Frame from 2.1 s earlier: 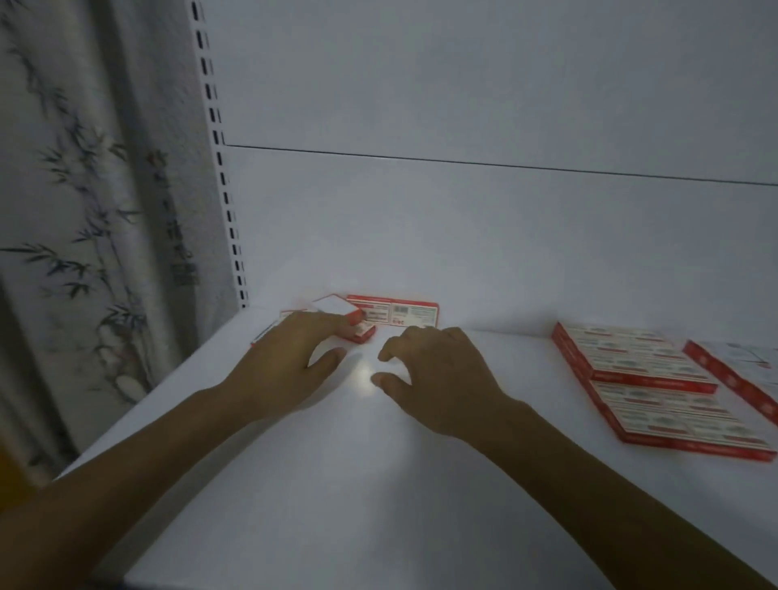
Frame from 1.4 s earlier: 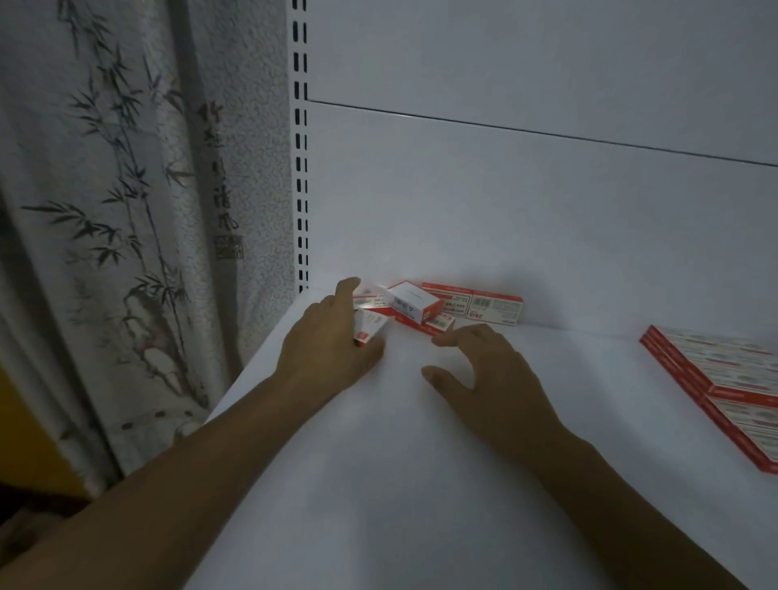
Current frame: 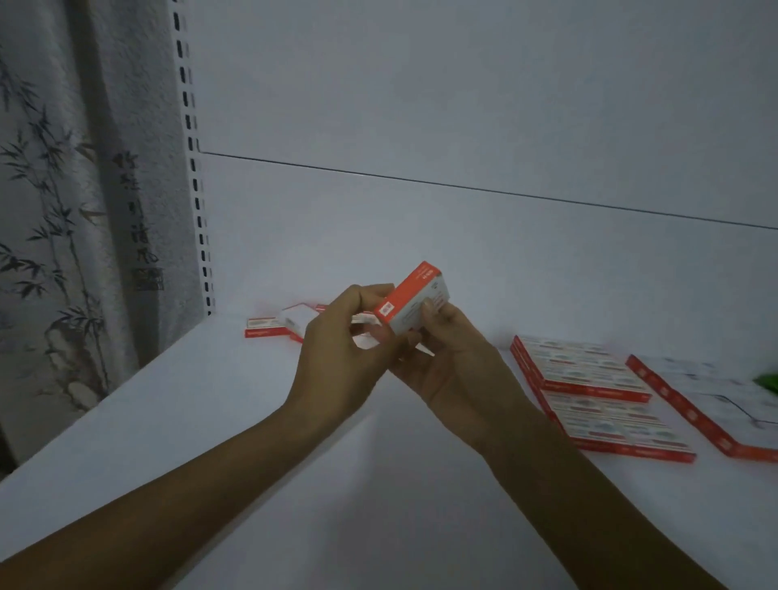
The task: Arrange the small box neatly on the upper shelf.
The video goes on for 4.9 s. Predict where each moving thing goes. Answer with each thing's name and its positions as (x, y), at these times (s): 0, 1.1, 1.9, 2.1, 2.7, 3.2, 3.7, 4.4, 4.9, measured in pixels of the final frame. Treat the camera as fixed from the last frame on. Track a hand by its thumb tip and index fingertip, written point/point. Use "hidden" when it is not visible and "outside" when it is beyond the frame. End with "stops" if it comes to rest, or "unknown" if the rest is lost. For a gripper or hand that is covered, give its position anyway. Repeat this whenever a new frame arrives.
white box with red sides: (411, 298) outside outside outside stops
white box with red sides: (299, 317) (299, 317) (299, 317) (299, 317) (299, 317) (299, 317) (299, 317) (312, 335) (322, 342)
left hand: (416, 322)/(399, 296) outside outside/(768, 441) outside/(773, 443) outside/(716, 405) (393, 414)/(380, 354) (308, 373)/(308, 338) (306, 363)/(282, 294) (311, 342)/(315, 330)
right hand: (424, 305)/(400, 294) outside outside outside (758, 455)/(749, 401) (409, 408)/(413, 359) (304, 352)/(315, 322) (330, 327)/(328, 324) (343, 340)/(336, 334)

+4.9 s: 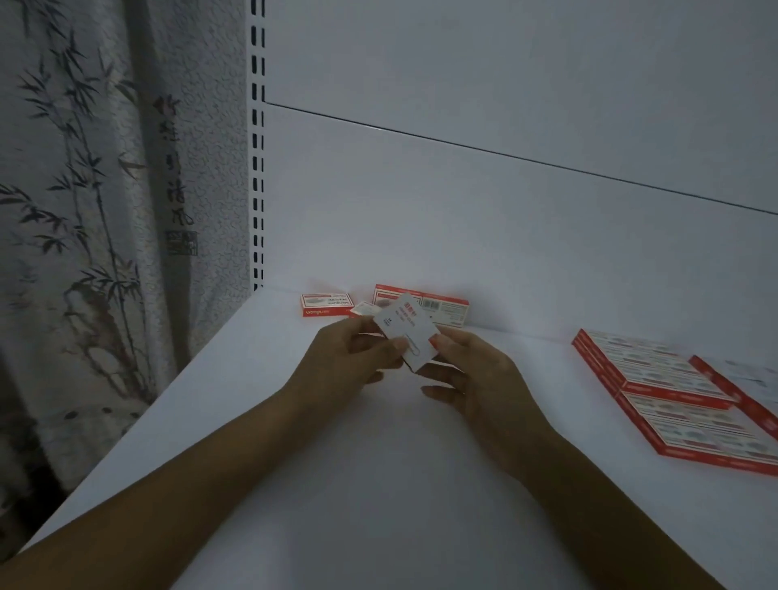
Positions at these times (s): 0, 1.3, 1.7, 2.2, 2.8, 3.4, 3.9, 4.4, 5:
white box with red sides: (408, 331) outside outside outside outside outside stops
left hand: (402, 331)/(401, 317) outside outside outside outside outside outside/(772, 440) (525, 404)/(474, 347) (457, 379)/(445, 357)
right hand: (439, 331)/(423, 322) outside outside outside outside outside outside (560, 418)/(548, 366) (446, 315)/(450, 290)

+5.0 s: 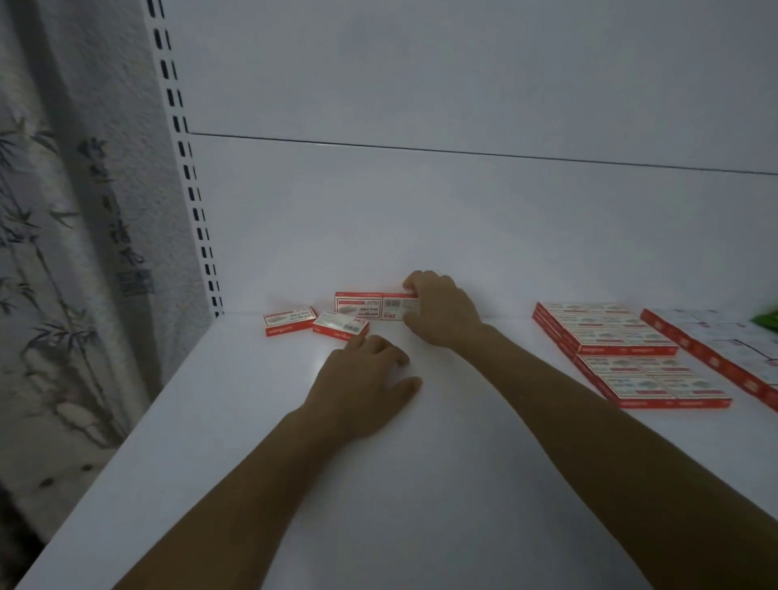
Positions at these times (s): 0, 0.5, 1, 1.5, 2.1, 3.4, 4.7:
red and white staple box: (399, 307) (435, 318) (423, 329) (401, 351) (569, 322) (617, 354) (624, 361)
left hand: (421, 372)/(410, 352) (425, 315)/(403, 306) (409, 341)/(407, 314) (407, 326)/(399, 320) (591, 294)/(574, 289) (641, 356)/(593, 330) (396, 377)/(381, 344)
right hand: (408, 311)/(409, 286) (432, 324)/(435, 313) (430, 345)/(444, 291) (398, 375)/(410, 368) (568, 324)/(564, 315) (635, 363)/(607, 329) (450, 398)/(434, 361)

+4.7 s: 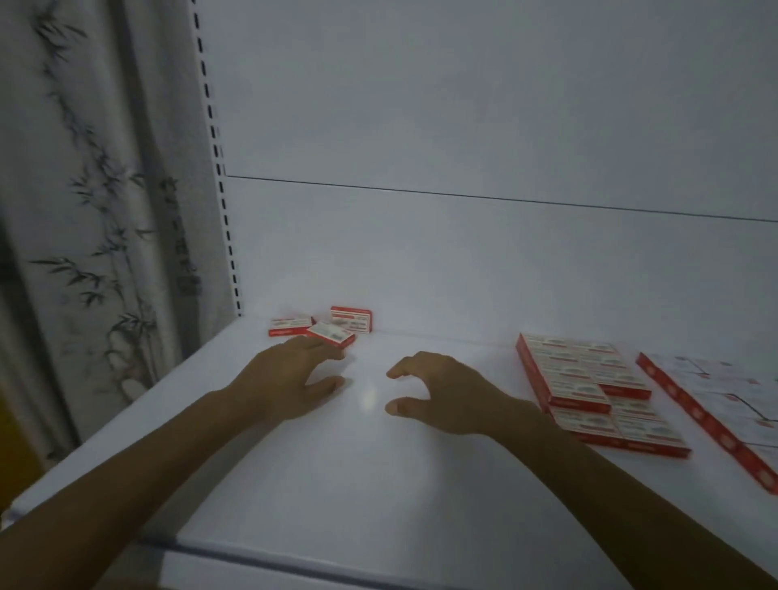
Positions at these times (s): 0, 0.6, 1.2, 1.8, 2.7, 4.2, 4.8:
red and white staple box: (331, 335) (327, 346) (339, 377) (318, 355) (355, 358) (627, 401) (628, 398)
left hand: (347, 378)/(346, 351) (295, 370)/(301, 350) (312, 393)/(319, 351) (299, 338)/(314, 335) (354, 346)/(369, 337) (639, 430)/(582, 371) (645, 440)/(583, 371)
right hand: (384, 401)/(385, 370) (303, 361)/(320, 336) (325, 393)/(343, 369) (300, 393)/(328, 327) (366, 387)/(384, 330) (648, 404)/(629, 387) (642, 406)/(635, 376)

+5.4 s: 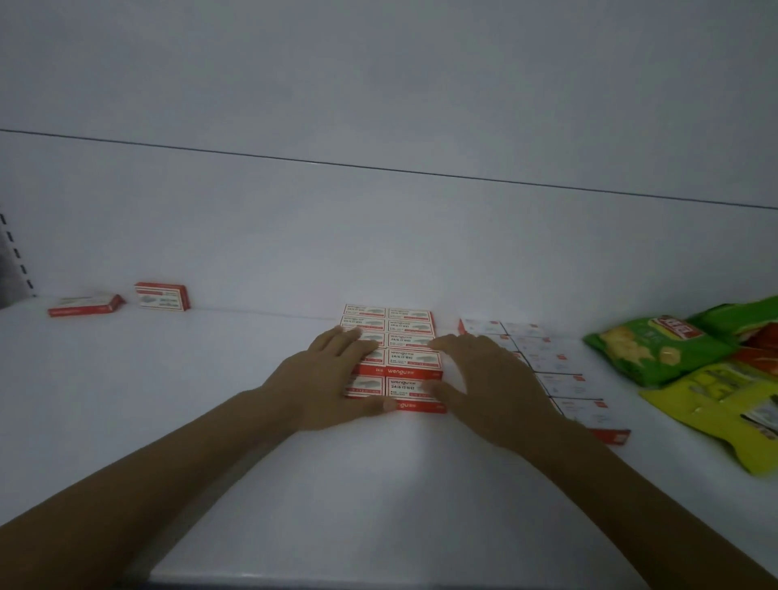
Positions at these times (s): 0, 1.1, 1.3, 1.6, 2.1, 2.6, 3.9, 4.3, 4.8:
red and white staple box: (85, 305) (74, 304) (72, 331) (64, 355) (53, 346) (56, 345) (380, 349) (358, 373) (357, 379)
left hand: (392, 400)/(378, 335) (26, 333)/(40, 302) (37, 336)/(32, 296) (37, 352)/(47, 334) (16, 335)/(21, 299) (30, 370)/(36, 310) (361, 367)/(369, 326) (342, 392)/(353, 350) (339, 391)/(361, 357)
right hand: (417, 374)/(425, 331) (53, 318)/(78, 292) (44, 335)/(70, 324) (17, 372)/(52, 347) (30, 358)/(53, 343) (23, 346)/(54, 317) (377, 370)/(396, 331) (359, 384)/(379, 343) (357, 388)/(374, 354)

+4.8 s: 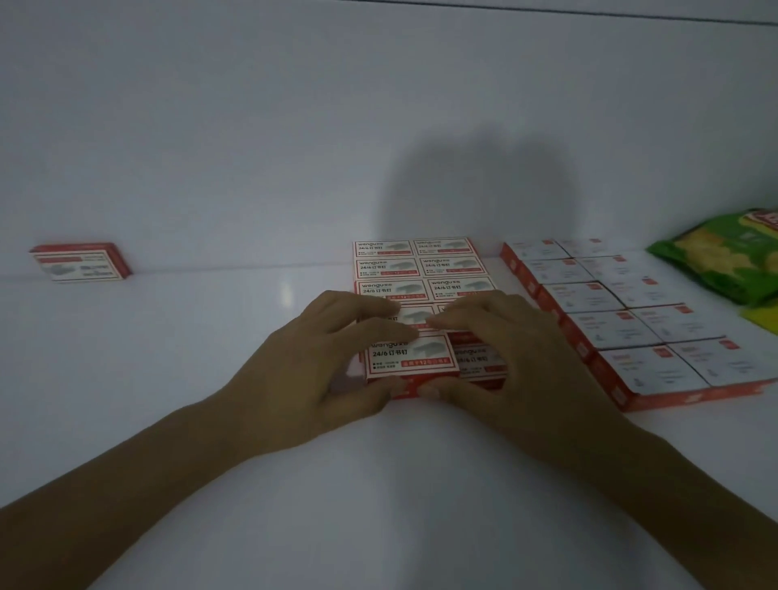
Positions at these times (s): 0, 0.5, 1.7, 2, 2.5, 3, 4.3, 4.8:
red and white staple box: (80, 262) (80, 262) (74, 261) (84, 272) (66, 340) (28, 488) (508, 361) (491, 350)
left hand: (391, 383)/(412, 326) (398, 384)/(411, 317) outside outside outside outside (527, 469)/(484, 370) (514, 445)/(455, 342)
right hand: (422, 379)/(424, 316) (414, 377)/(420, 318) (56, 269)/(60, 226) (74, 267)/(79, 250) outside outside/(27, 430) (523, 378)/(534, 327) (504, 363)/(507, 318)

